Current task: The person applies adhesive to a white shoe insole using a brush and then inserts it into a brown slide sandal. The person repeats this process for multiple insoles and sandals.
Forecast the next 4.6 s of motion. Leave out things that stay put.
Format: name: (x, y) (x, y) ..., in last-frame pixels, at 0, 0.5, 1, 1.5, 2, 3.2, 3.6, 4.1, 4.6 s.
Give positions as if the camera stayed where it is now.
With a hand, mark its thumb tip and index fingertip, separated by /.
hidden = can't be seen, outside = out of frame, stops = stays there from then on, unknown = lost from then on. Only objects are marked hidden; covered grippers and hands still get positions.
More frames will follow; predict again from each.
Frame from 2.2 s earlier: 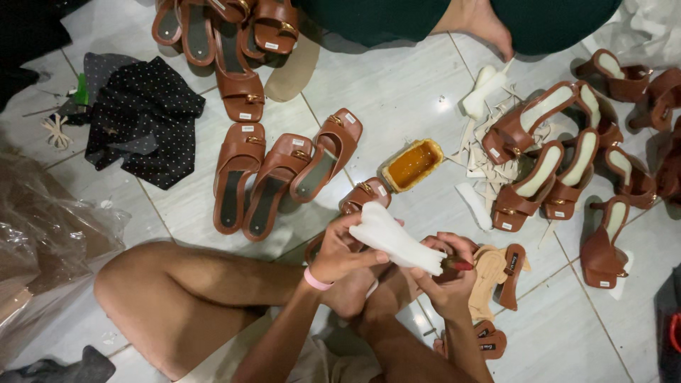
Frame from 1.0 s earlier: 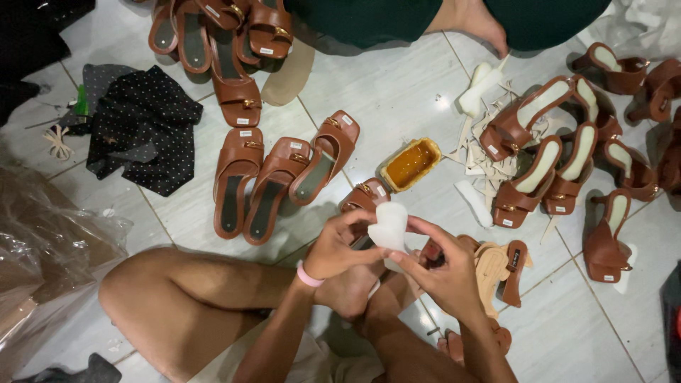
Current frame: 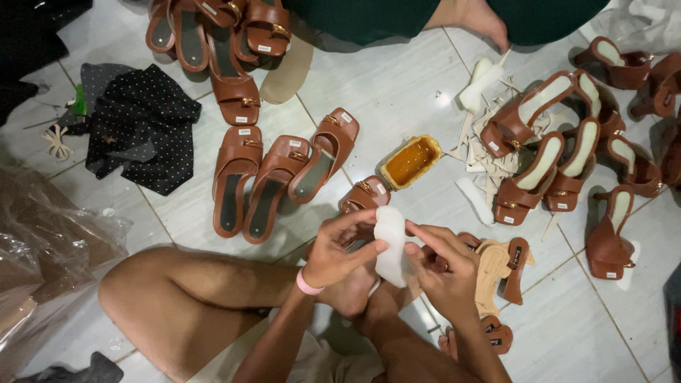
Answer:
stack of white foam insoles: (390, 245) (391, 247) (390, 232) (383, 234) (394, 218) (395, 221) (405, 226) (401, 234) (398, 218)
glue brush with red-tipped handle: (428, 256) (435, 259) (419, 264) (429, 273) (437, 247) (447, 241) (444, 239) (451, 231) (425, 254)
left hand: (381, 247)/(381, 212) (383, 251)/(378, 213) (378, 239)/(374, 194) (378, 253)/(384, 220) (385, 234)/(391, 210) (386, 234)/(392, 214) (393, 241)/(396, 209) (394, 247)/(400, 213) (389, 237)/(370, 179)
right hand: (406, 246)/(412, 221) (402, 240)/(407, 226) (383, 269)/(396, 234) (398, 276)/(399, 235) (406, 248)/(405, 226) (407, 249)/(410, 218) (418, 233)/(426, 203) (421, 221)/(419, 208) (394, 258)/(408, 227)

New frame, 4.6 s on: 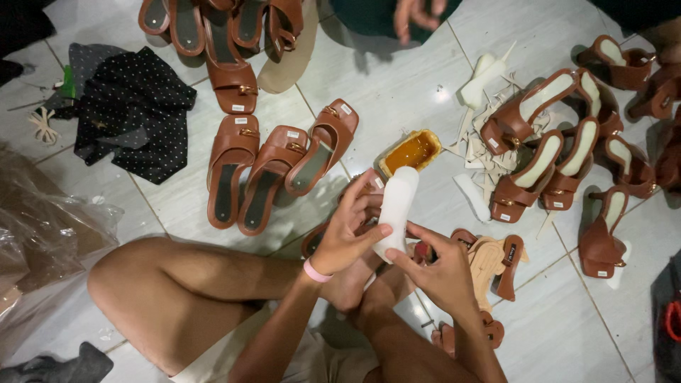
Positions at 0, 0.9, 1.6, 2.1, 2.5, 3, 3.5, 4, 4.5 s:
stack of white foam insoles: (396, 213) (412, 200) (413, 202) (415, 203) (416, 202) (415, 201) (397, 214) (405, 220) (400, 227)
glue brush with red-tipped handle: (422, 250) (436, 238) (440, 240) (438, 243) (436, 245) (436, 239) (421, 249) (431, 256) (420, 260)
left hand: (387, 232)/(369, 173) (391, 234)/(390, 209) (399, 249)/(391, 212) (401, 253)/(389, 213) (401, 254)/(390, 214) (399, 251)/(388, 212) (397, 227)/(380, 176) (403, 234)/(396, 187) (398, 236)/(394, 190)
right hand: (391, 253)/(406, 222) (415, 232)/(414, 216) (412, 236)/(416, 217) (413, 235)/(419, 217) (411, 234)/(417, 216) (412, 233)/(417, 209) (392, 245)/(407, 222) (413, 236)/(424, 213) (411, 234)/(420, 215)

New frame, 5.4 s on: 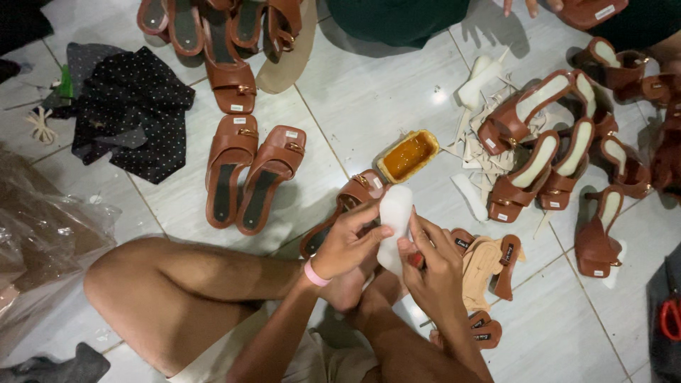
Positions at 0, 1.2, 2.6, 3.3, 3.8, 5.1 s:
stack of white foam insoles: (395, 228) (359, 217) (368, 222) (369, 223) (375, 232) (377, 236)
glue brush with red-tipped handle: (415, 259) (442, 154) (450, 159) (539, 198) (439, 223) (436, 235)
left hand: (390, 230)/(397, 204) (347, 203)/(335, 186) (360, 234)/(360, 196) (359, 230)/(362, 190) (366, 243)/(374, 200) (367, 241)/(378, 202)
right hand: (400, 239)/(408, 210) (439, 151)/(444, 143) (446, 160)/(451, 150) (527, 195)/(542, 186) (428, 223)/(439, 212) (430, 233)/(428, 224)

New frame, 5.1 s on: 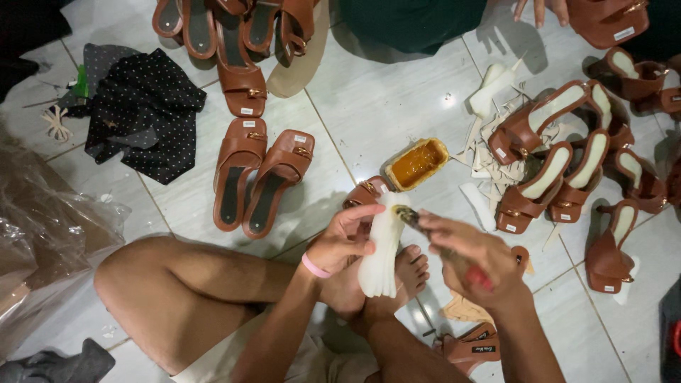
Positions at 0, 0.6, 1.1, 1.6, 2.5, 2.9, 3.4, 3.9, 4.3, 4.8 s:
stack of white foam insoles: (383, 244) (382, 251) (388, 238) (387, 233) (391, 226) (390, 234) (392, 238) (393, 236) stops
glue brush with red-tipped handle: (444, 247) (412, 307) (457, 236) (441, 247) (492, 237) (472, 248) (483, 297) (479, 313) (464, 254) (476, 250)
left hand: (373, 249)/(385, 209) (371, 250)/(396, 215) (378, 240)/(398, 203) (375, 234)/(391, 198) (384, 233)/(390, 215) (379, 256)/(389, 216) (377, 259)/(392, 221) (379, 255)/(398, 215) (379, 259)/(399, 217) (382, 254)/(399, 215)
right hand: (438, 244)/(436, 236) (437, 327)/(405, 305) (453, 236)/(453, 225) (437, 239)/(437, 236) (485, 239)/(495, 226) (463, 254)/(477, 242) (470, 293)/(468, 276) (464, 311)/(462, 294) (454, 252)/(451, 240) (460, 248)/(470, 234)

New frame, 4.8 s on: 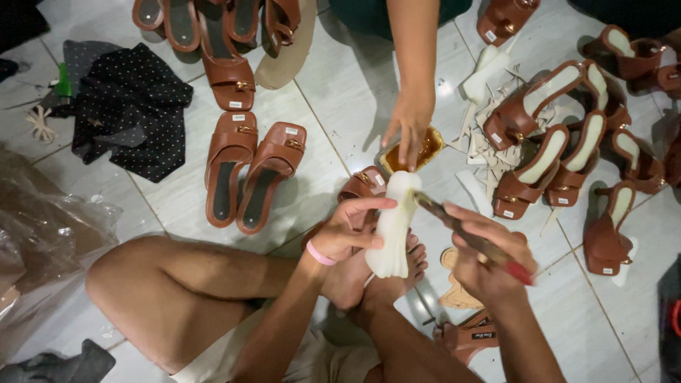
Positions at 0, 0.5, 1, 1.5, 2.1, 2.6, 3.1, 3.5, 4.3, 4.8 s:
stack of white foam insoles: (393, 224) (398, 228) (402, 233) (399, 230) (398, 234) (397, 252) (384, 258) (384, 262) (401, 236) (394, 244)
glue brush with red-tipped handle: (472, 237) (442, 299) (461, 250) (470, 216) (494, 223) (520, 220) (475, 237) (475, 236) (445, 240) (446, 241)
left hand: (379, 245)/(394, 205) (382, 249)/(399, 209) (385, 247)/(406, 211) (383, 249)/(403, 208) (384, 255)/(404, 212) (376, 270)/(402, 233) (361, 274)/(390, 239) (360, 278)/(388, 243) (384, 255)/(393, 256) (384, 258)/(392, 226)
right hand: (456, 236)/(466, 221) (441, 301)/(434, 283) (460, 258)/(446, 239) (464, 225)/(465, 209) (478, 227)/(484, 209) (504, 220)/(508, 206) (466, 240)/(468, 230) (465, 241)/(469, 225) (404, 254)/(441, 232) (408, 271)/(439, 240)

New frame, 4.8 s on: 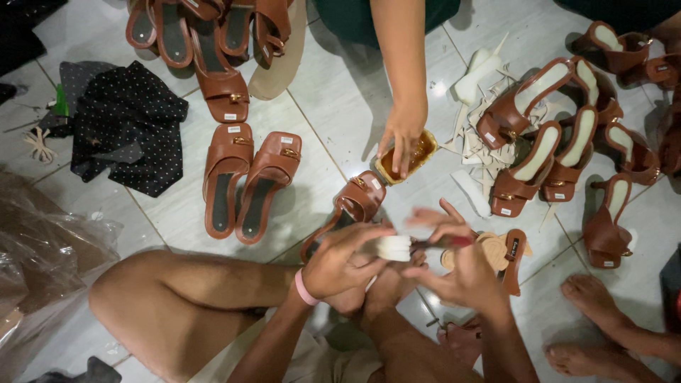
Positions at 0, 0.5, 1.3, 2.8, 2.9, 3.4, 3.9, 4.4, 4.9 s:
stack of white foam insoles: (393, 248) (369, 231) (368, 231) (376, 226) (376, 227) (378, 228) (379, 232) (380, 236) (371, 251)
glue brush with red-tipped handle: (444, 243) (430, 159) (439, 159) (467, 222) (468, 230) (468, 240) (464, 261) (457, 285) (464, 277)
left hand: (384, 262)/(390, 230) (367, 242)/(368, 218) (365, 240)/(365, 215) (371, 233)/(372, 213) (371, 236)/(371, 213) (368, 235)/(374, 212) (365, 240)/(378, 215) (365, 246)/(377, 221) (374, 252)/(379, 225)
right hand: (408, 274)/(437, 242) (429, 164)/(429, 151) (440, 166)/(440, 151) (479, 220)/(473, 208) (480, 229)/(470, 218) (463, 241)/(467, 224) (464, 255)/(457, 244) (446, 282)/(448, 271) (486, 300)/(460, 282)

